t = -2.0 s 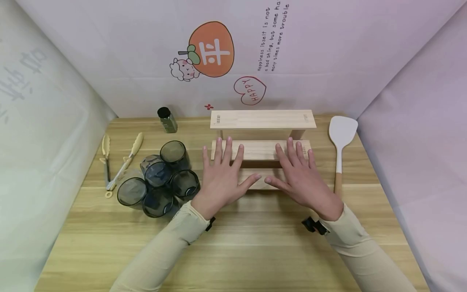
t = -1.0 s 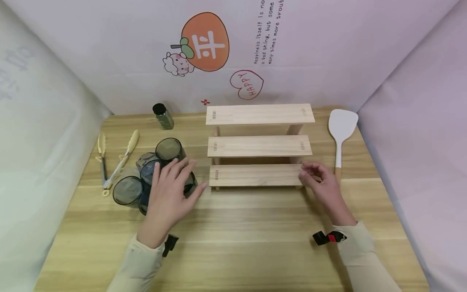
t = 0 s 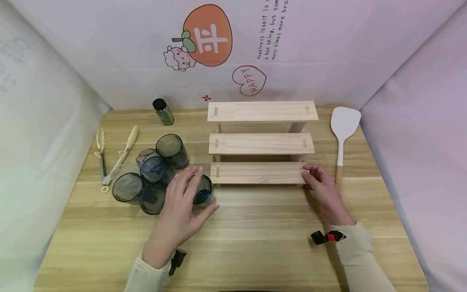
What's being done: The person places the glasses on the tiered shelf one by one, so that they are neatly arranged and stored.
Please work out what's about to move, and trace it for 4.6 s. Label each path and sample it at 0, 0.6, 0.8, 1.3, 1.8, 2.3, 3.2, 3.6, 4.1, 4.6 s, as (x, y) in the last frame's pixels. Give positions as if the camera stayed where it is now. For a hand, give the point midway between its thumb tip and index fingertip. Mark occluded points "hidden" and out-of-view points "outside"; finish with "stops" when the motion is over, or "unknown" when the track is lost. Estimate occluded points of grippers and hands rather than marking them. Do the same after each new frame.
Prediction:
tall smoky blue glass: (202, 191) (199, 189) (198, 189) (199, 190) (200, 190) (214, 162) (310, 83) (318, 85) stops
left hand: (214, 186) (209, 182) (208, 183) (209, 185) (211, 185) (229, 158) (331, 66) (341, 68) (339, 71) (319, 61)

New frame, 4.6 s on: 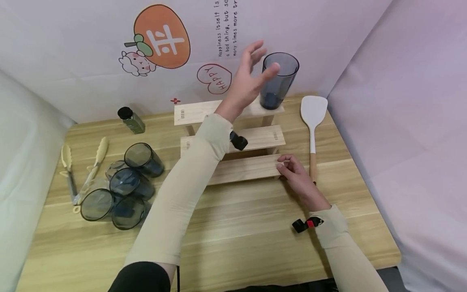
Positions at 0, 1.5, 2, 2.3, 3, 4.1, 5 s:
tall smoky blue glass: (143, 159) (143, 159) (157, 156) (168, 162) (168, 169) (167, 170) (169, 108)
left hand: (274, 55) (172, 150) (167, 145) (173, 151) (172, 160) (175, 162) (177, 96)

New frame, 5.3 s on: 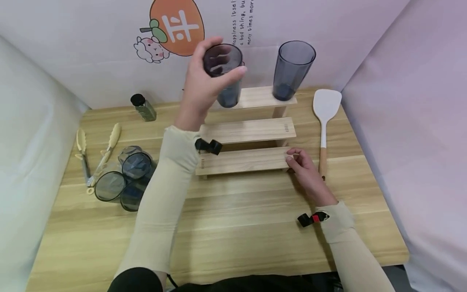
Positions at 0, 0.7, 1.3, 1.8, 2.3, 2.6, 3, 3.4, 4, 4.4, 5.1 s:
tall smoky blue glass: (225, 73) (249, 73) stops
tall smoky blue glass: (131, 198) (131, 198) (131, 198) (141, 193) (152, 188) (154, 188) (163, 186) (165, 186) (167, 186) (168, 177) (179, 89)
left hand: (238, 56) (261, 55) (204, 132) (148, 186) (159, 185) (165, 183) (175, 181) (174, 181) (176, 181) (177, 169) (186, 72)

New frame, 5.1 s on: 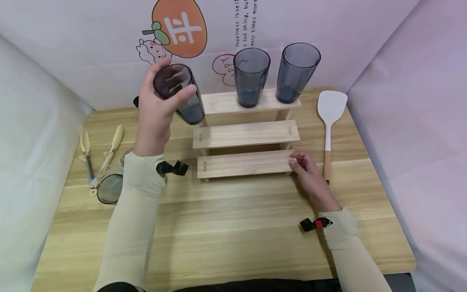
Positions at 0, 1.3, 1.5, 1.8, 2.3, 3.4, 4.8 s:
tall smoky blue glass: (181, 92) (205, 80) stops
dark smoky glass: (139, 168) (139, 168) (139, 168) (139, 168) (146, 167) (163, 165) (174, 155)
left hand: (188, 76) (200, 62) (179, 79) (156, 134) (153, 157) (170, 159) (186, 151)

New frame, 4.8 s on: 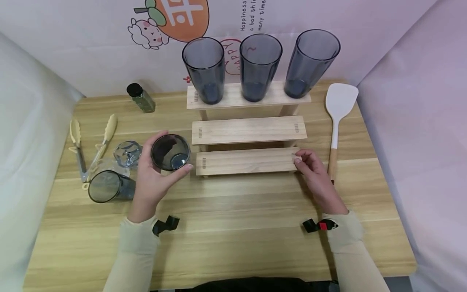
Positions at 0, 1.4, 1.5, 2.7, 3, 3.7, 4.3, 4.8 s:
dark smoky glass: (171, 153) (298, 108) stops
left hand: (185, 149) (313, 100) (314, 99) (176, 154) (117, 174) (118, 175) (119, 179) (119, 180)

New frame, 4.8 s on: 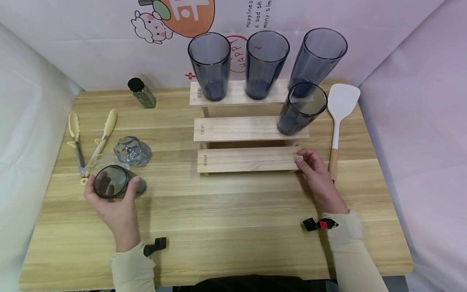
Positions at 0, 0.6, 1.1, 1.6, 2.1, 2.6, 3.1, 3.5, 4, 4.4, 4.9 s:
dark smoky glass: (117, 182) (120, 181) (141, 166) (178, 123) (209, 113) stops
small faceted blue glass: (133, 151) (133, 151) (133, 151) (133, 151) (133, 151) (133, 151) (133, 151) (133, 151) (134, 152) (151, 151) (161, 149)
left hand: (120, 176) (124, 174) (147, 158) (188, 113) (222, 103) (226, 101) (202, 113) (149, 139) (139, 145) (154, 144) (167, 142)

